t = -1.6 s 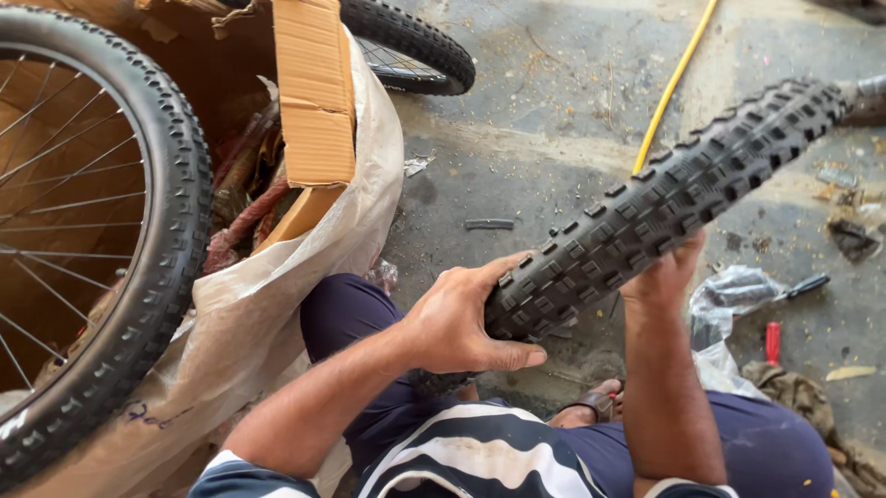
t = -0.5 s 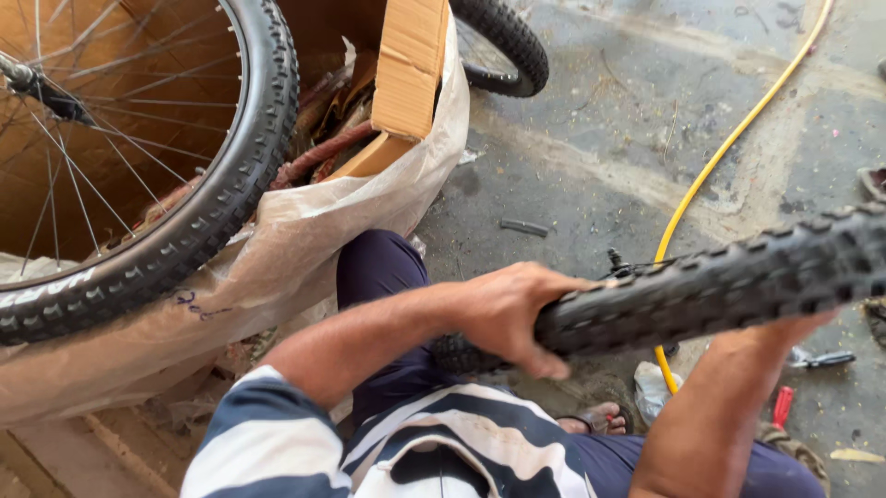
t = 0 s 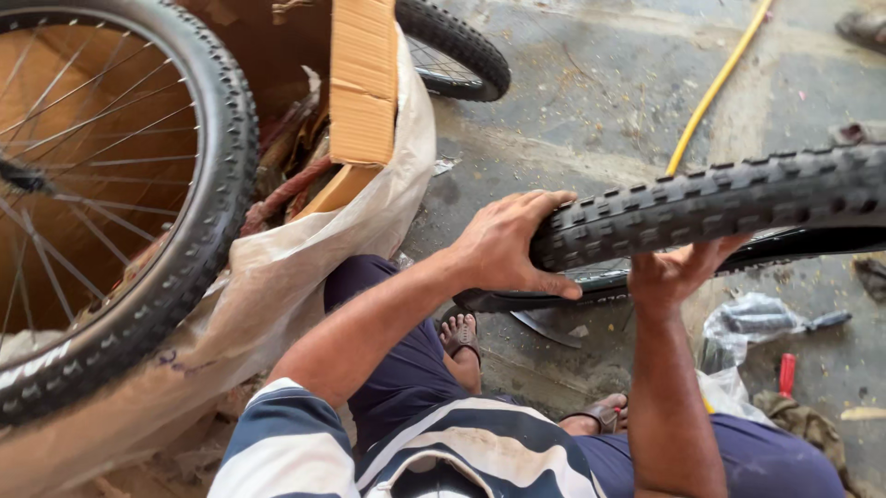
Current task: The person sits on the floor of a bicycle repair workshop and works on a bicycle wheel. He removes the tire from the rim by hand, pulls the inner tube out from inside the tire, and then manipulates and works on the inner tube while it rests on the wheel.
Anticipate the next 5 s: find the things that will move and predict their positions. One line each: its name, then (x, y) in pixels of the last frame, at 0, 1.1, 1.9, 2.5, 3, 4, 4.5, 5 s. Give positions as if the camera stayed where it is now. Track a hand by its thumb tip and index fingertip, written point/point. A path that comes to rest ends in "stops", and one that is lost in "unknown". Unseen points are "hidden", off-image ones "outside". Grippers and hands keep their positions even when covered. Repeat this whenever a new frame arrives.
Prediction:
black bicycle wheel with knobby tire: (692, 228) (694, 222) (702, 226) (734, 215) (663, 231) (680, 227) (691, 237) (671, 223)
left hand: (575, 292)/(566, 196) (585, 282)/(588, 233) (563, 296)/(587, 214) (512, 305)/(529, 204) (615, 189)/(651, 120) (608, 196)/(658, 90) (605, 213)/(666, 137) (615, 173)/(627, 130)
right hand: (635, 236)/(710, 216) (696, 231)/(702, 213) (868, 246)/(831, 222) (820, 233)/(813, 184) (531, 248)/(551, 209) (574, 197)/(562, 191) (566, 227)/(558, 226) (579, 236)/(581, 219)

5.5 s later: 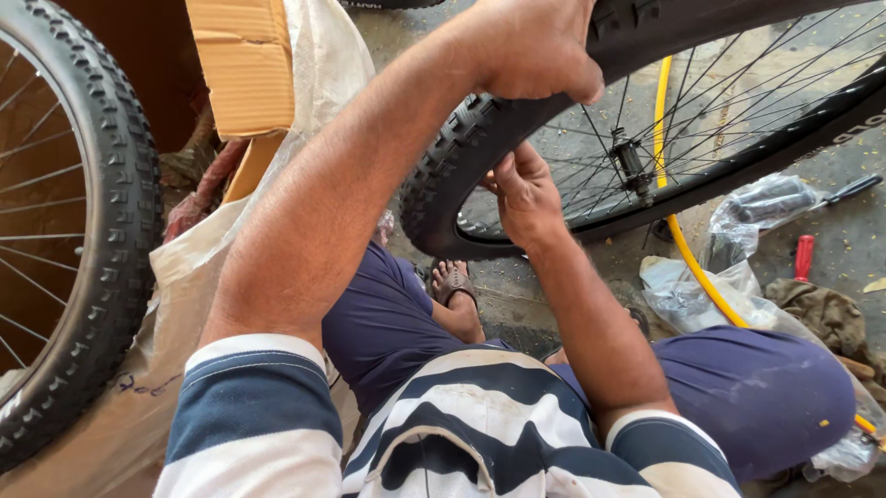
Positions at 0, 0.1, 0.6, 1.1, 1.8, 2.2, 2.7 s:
black bicycle wheel with knobby tire: (637, 125) (641, 129) (657, 125) (647, 124) (668, 136) (656, 127) (640, 131)
left hand: (580, 90)/(564, 48) (582, 97)/(564, 67) (600, 148)/outside (551, 106)/outside (558, 121)/outside (564, 101)/(575, 18) (563, 103)/(536, 74)
right hand: (504, 157)/(489, 138) (504, 167)/(491, 148) (516, 163)/(506, 146) (536, 152)/(531, 131) (547, 145)/(519, 134) (533, 118)/(524, 113) (505, 163)/(488, 142)

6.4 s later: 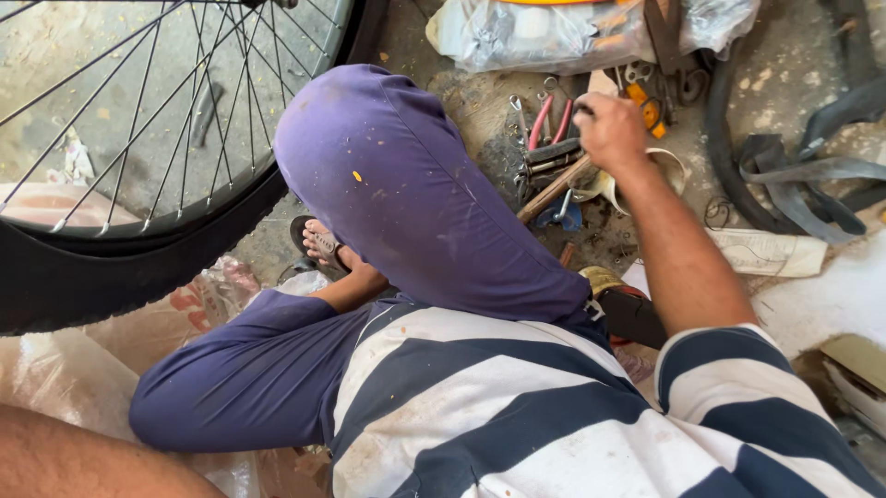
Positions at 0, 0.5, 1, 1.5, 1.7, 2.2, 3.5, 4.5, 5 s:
black bicycle wheel with knobby tire: hidden hidden (170, 25) outside outside outside outside (152, 32) (170, 63)
flat screwdriver with dark red handle: hidden (559, 150) hidden hidden hidden (224, 157) (190, 164) (373, 212) (377, 190)
right hand: (573, 112)/(575, 98) (501, 168)/(513, 149) (601, 62)/(610, 80) (488, 29)/(505, 33) (439, 46)/(453, 41) (189, 186)/(199, 171) (143, 200)/(139, 191) (357, 228)/(354, 227) (348, 217)/(313, 174)

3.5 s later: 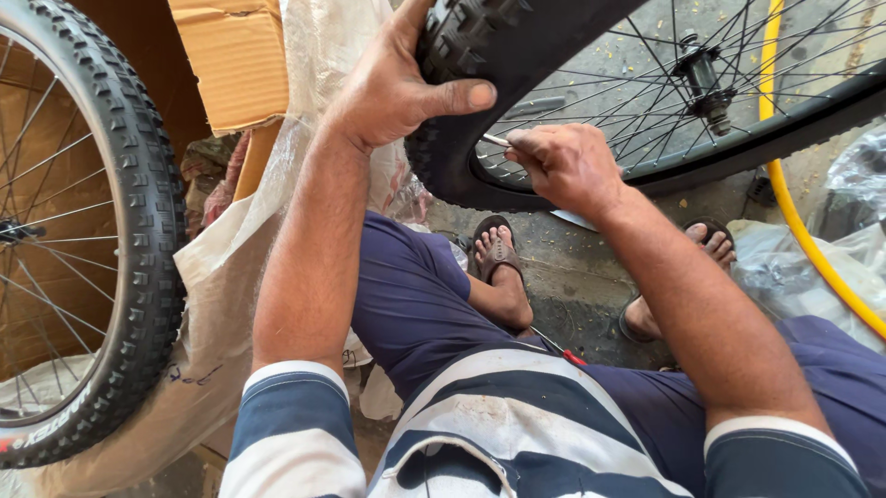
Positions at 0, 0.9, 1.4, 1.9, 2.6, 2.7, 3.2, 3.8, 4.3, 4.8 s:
black bicycle wheel with knobby tire: (678, 62) (665, 104) (658, 127) (664, 75) (630, 114) (602, 98) (641, 87) (633, 67) stops
flat screwdriver with dark red handle: (523, 148) (536, 276) (556, 266) (576, 257) stops
whitish plastic tube bag: (803, 274) (803, 274) (803, 274) (803, 274) (803, 274) (803, 274) (803, 274) (803, 274) (855, 282) outside
right hand: (509, 153)/(512, 146) (530, 278)/(527, 274) (559, 279)/(574, 232) (578, 299)/(613, 246) (627, 273)/(678, 245) (632, 272)/(681, 238) (678, 245)/(684, 212) (849, 260)/(874, 254) (763, 225)/(768, 224) outside

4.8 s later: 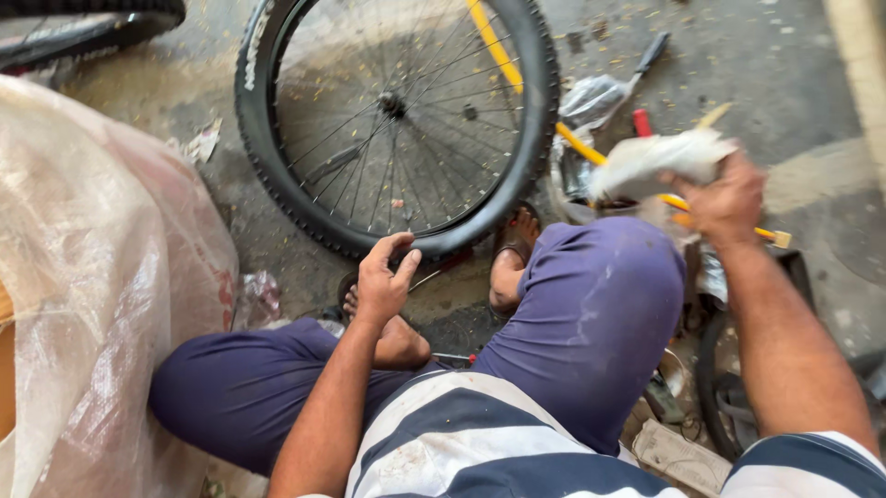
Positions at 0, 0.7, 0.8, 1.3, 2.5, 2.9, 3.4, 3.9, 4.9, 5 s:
black rubber inner tube: (664, 166) (429, 209) (435, 213) (407, 250) (383, 277) (401, 212) (404, 260) (450, 314) (464, 245) (462, 246)
whitish plastic tube bag: (662, 163) (390, 250) (392, 250) (475, 186) (228, 431) hidden hidden hidden hidden hidden
left hand: (416, 254)/(408, 237) (366, 283)/(330, 242) (362, 299)/(338, 263) (356, 285)/(343, 289) (233, 472)/(225, 467) outside (359, 319)/(332, 299) (171, 191)/(171, 189) (456, 335)/(455, 326) (457, 341)/(455, 331)
right hand: (655, 174)/(687, 146) (522, 105)/(512, 94) (538, 96)/(530, 86) (609, 81)/(594, 65) (397, 291)/(389, 259) (407, 229)/(409, 199) (412, 285)/(405, 236) (452, 315)/(422, 274) (466, 220)/(459, 201) (465, 221)/(460, 201)

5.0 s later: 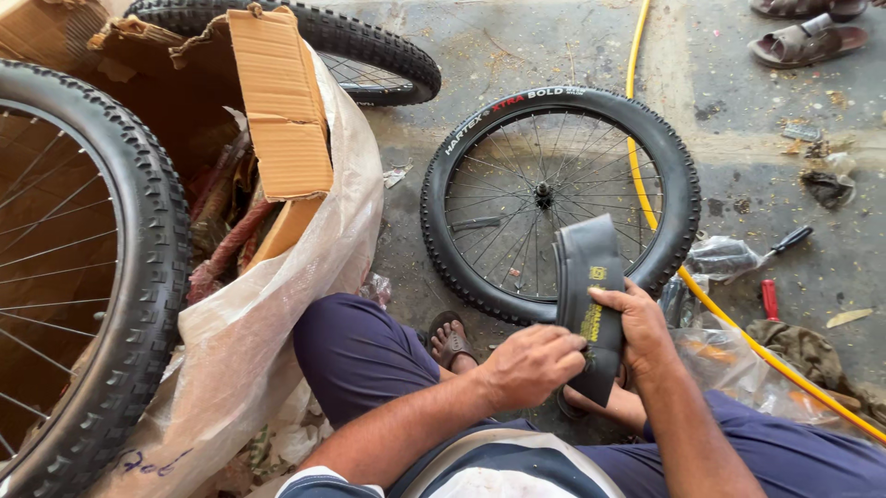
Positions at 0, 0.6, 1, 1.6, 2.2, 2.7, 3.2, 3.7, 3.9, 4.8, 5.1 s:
black rubber inner tube: (591, 304) (582, 314) (774, 254) (587, 266) (569, 271) (503, 261) (516, 281) (520, 277) (521, 279) stops
left hand: (565, 374)/(569, 362) (570, 374)/(567, 367) (469, 394)/(475, 387) (311, 390)/(301, 378) (528, 317)/(525, 313) (484, 258)/(494, 249) (490, 248)/(477, 257) (542, 298)/(547, 304) (540, 300)/(543, 295) (546, 309)/(548, 296) (546, 311)/(549, 298)
right hand: (595, 292)/(594, 276) (589, 296)/(587, 286) (770, 255)/(756, 244) (584, 269)/(598, 256) (576, 307)/(602, 284) (540, 320)/(553, 315) (572, 286)/(565, 292) (551, 314)/(550, 314) (554, 320)/(561, 313) (549, 323)/(555, 320) (548, 324)/(553, 321)

